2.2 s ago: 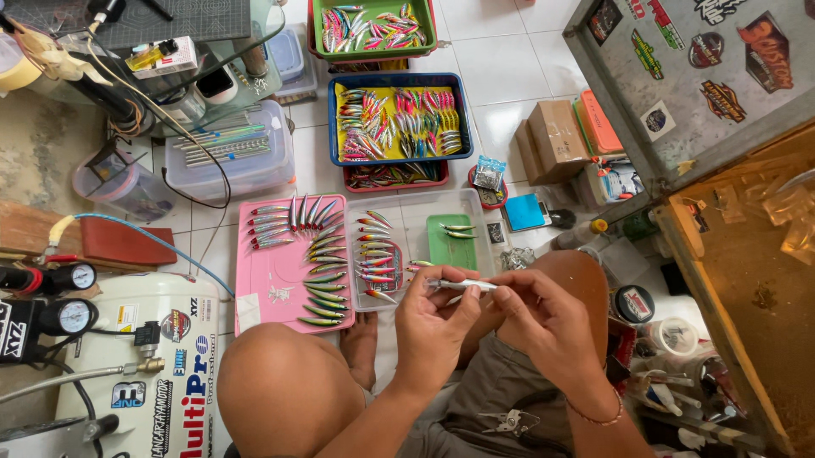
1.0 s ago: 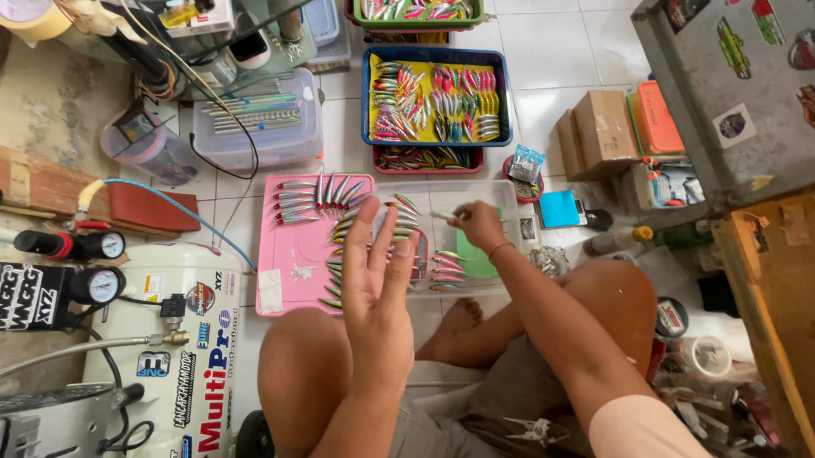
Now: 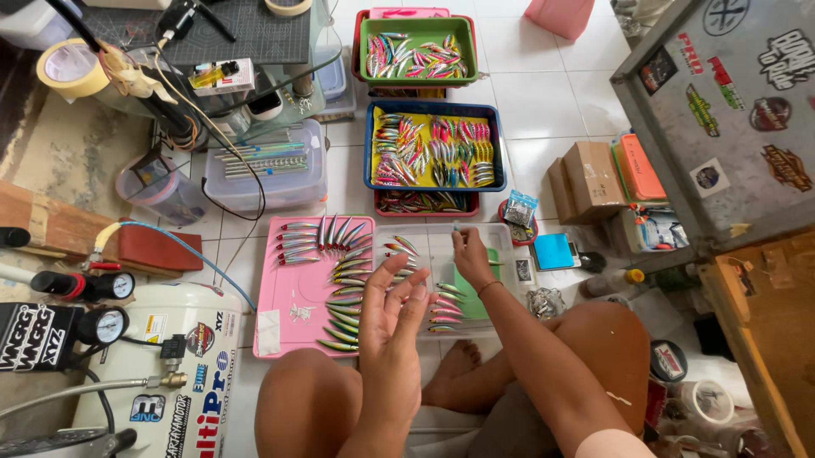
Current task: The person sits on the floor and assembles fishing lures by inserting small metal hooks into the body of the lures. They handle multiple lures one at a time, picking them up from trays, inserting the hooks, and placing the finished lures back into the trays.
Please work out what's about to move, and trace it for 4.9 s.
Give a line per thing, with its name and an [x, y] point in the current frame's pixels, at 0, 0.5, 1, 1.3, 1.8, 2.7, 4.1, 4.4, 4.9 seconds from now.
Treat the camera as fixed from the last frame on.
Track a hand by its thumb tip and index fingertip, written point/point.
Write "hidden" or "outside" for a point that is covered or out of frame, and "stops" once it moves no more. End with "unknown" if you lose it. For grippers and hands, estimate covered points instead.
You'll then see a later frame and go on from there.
green and white fishing lure: [458, 234] [476, 318] [450, 306] [468, 313] [480, 320] [547, 393] stops
left hand: [416, 292]/[404, 263] [454, 300]/[464, 282] [422, 298]/[431, 275] [442, 300]/[448, 278] [462, 312]/[458, 291] [565, 381]/[572, 369] [548, 362]/[558, 365] [543, 359]/[555, 365] [551, 364]/[562, 369]
right hand: [455, 232]/[457, 234] [470, 329]/[464, 297] [657, 393]/[642, 420] [660, 407]/[660, 391] [630, 415]/[630, 418] [570, 381]/[561, 371] [562, 378]/[569, 361] [560, 377]/[564, 358] [570, 373]/[568, 354]

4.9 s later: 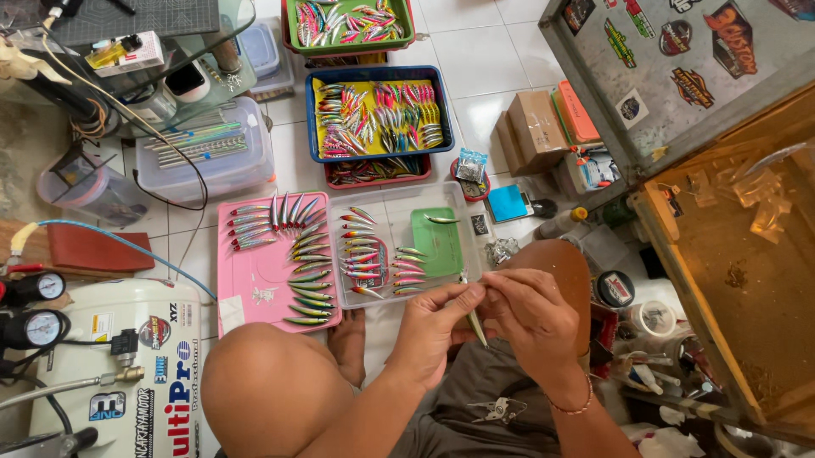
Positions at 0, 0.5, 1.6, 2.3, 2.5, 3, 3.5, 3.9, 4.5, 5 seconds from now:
green and white fishing lure: [472, 314] [470, 310] [472, 288] [455, 291] [452, 275] [448, 277] [451, 282] [444, 284] [454, 290] [459, 281]
left hand: [479, 290]/[490, 294] [476, 288]/[485, 285] [496, 311]/[500, 303] [451, 278]/[410, 226] [446, 278]/[442, 274] [451, 280]/[449, 277] [453, 286]/[451, 281] [461, 290]/[445, 284] [469, 294]/[451, 294] [440, 279]/[454, 274]
right hand: [493, 293]/[489, 276] [513, 293]/[510, 290] [538, 307]/[532, 290] [507, 298]/[507, 295] [484, 294]/[485, 286] [482, 295]/[480, 282] [485, 297]/[479, 286] [481, 301]/[475, 288] [477, 295]/[482, 290] [467, 284]/[476, 282]

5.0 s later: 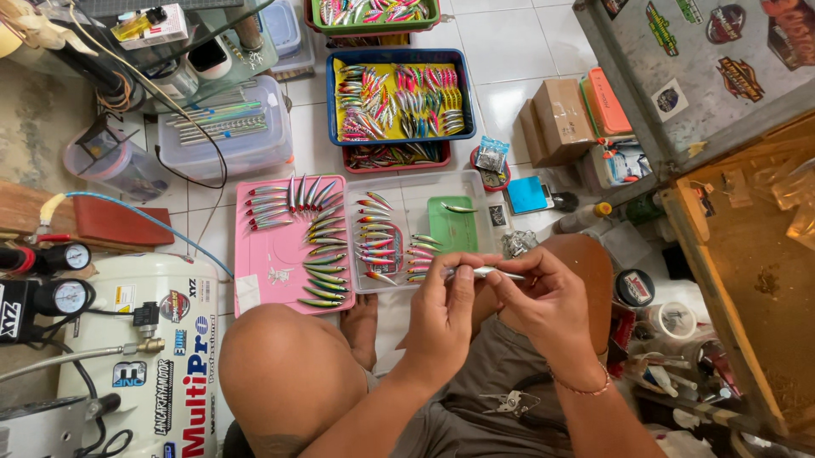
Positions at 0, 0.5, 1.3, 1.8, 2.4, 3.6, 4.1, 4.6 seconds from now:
green and white fishing lure: [485, 272] [427, 223] [424, 210] [428, 231] stops
green and white fishing lure: [458, 209] [458, 209] [455, 210] [453, 211] [359, 202] [496, 299] [474, 291] [465, 303]
left hand: [466, 269]/[480, 265] [406, 230]/[401, 224] [265, 218]/[222, 204] [264, 221]/[289, 227] [362, 209]/[349, 190] [518, 296]/[518, 297] [488, 276]/[499, 276] [474, 279]/[480, 281]
right hand: [491, 275]/[500, 274] [453, 234]/[461, 222] [428, 211]/[432, 209] [460, 219]/[458, 212] [366, 221]/[361, 194] [529, 306]/[529, 300] [510, 281]/[507, 270] [483, 287]/[480, 270]

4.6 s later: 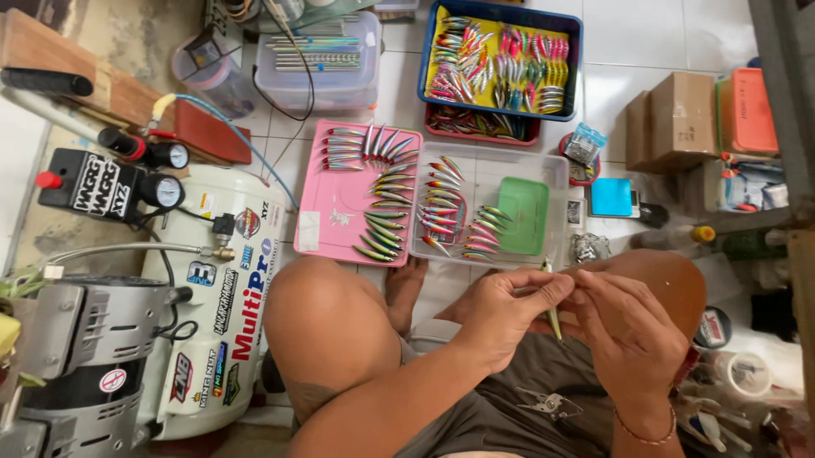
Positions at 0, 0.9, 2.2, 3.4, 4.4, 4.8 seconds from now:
green and white fishing lure: [551, 303] [573, 310] [584, 286] [580, 269] [590, 277] [581, 283]
left hand: [568, 280]/[570, 284] [594, 290]/[594, 292] [597, 317]/[596, 309] [573, 267]/[575, 262] [586, 280]/[587, 272] [594, 294]/[577, 282]
right hand: [580, 292]/[584, 273] [617, 306]/[617, 302] [620, 331]/[619, 315] [613, 297]/[615, 290] [617, 303]/[619, 289] [615, 307]/[616, 300]

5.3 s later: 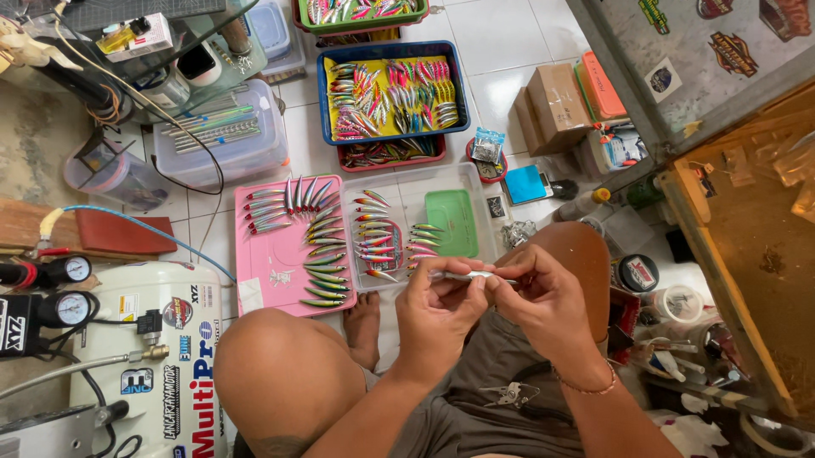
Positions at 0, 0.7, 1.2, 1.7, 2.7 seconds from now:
green and white fishing lure: [469, 276] [421, 200] [427, 218] stops
left hand: [484, 280]/[467, 278] [325, 230]/[316, 198] [344, 228]/[326, 197] [315, 237]/[293, 205] [325, 229]/[309, 204]
right hand: [490, 278]/[506, 287] [425, 200]/[429, 198] [412, 188]/[413, 189] [618, 270]/[614, 251] [603, 273]/[605, 273]

